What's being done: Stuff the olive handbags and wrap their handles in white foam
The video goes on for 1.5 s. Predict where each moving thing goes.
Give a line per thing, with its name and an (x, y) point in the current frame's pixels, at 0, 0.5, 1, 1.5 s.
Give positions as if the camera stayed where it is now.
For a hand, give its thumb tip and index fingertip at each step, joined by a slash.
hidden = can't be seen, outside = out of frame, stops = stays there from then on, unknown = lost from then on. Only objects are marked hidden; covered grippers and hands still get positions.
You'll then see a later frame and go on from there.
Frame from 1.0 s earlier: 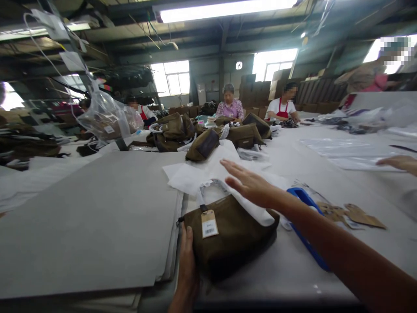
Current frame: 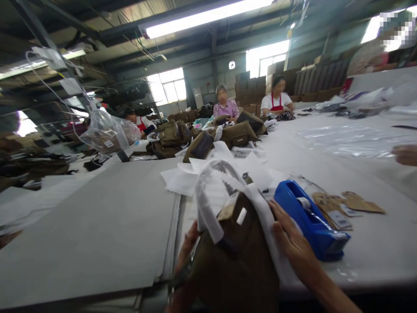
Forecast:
olive handbag with foam-wrapped handles: (235, 252) (235, 229) (292, 127) (272, 132)
right hand: (273, 225)/(270, 203) (249, 277)/(259, 242) (338, 108)/(395, 52) (249, 183)/(241, 178)

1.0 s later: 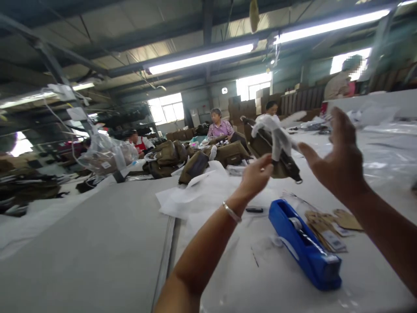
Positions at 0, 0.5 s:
olive handbag with foam-wrapped handles: (272, 152) (256, 156)
left hand: (274, 164)/(279, 163) (229, 220)/(227, 207)
right hand: (300, 142)/(330, 105) (240, 205)/(232, 199)

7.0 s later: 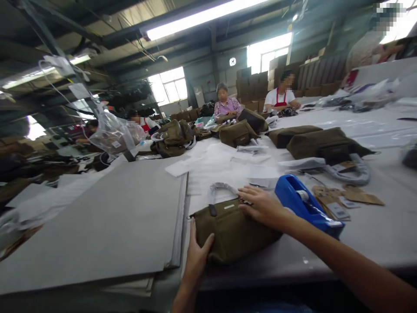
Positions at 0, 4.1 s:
olive handbag with foam-wrapped handles: (235, 230) (242, 260)

